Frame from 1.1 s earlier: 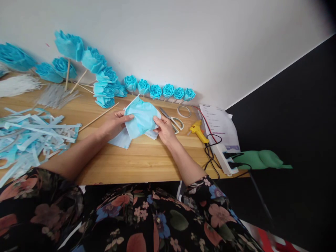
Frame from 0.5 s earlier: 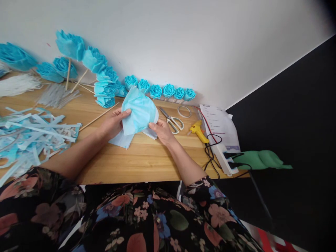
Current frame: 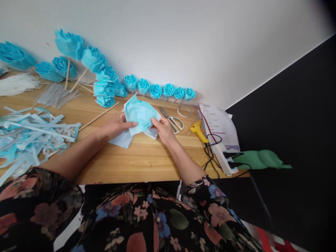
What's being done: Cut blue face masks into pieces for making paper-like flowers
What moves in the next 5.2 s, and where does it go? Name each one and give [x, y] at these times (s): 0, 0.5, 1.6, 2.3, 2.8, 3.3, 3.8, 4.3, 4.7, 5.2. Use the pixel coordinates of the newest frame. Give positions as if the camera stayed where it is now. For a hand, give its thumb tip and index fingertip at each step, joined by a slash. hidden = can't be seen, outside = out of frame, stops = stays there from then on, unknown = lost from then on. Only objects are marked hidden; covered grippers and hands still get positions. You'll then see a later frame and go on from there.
light blue face mask: [141, 115] [142, 115] [145, 115] [144, 116] [141, 118] [140, 121] [138, 129] [142, 113] [143, 114] [145, 115]
left hand: [139, 124]/[143, 114] [139, 121]/[143, 114] [135, 118]/[137, 126] [134, 115]/[137, 119] [136, 118]/[137, 119] [135, 121]/[133, 126] [134, 129]/[129, 133] [115, 95]/[136, 104] [129, 108]/[130, 111] [132, 109]/[128, 115]
right hand: [151, 119]/[149, 119] [154, 117]/[149, 117] [152, 119]/[149, 119] [152, 120]/[149, 120] [148, 123]/[146, 124] [158, 115]/[151, 119] [164, 112]/[154, 115] [164, 109]/[161, 116] [164, 109]/[159, 114] [169, 109]/[165, 116]

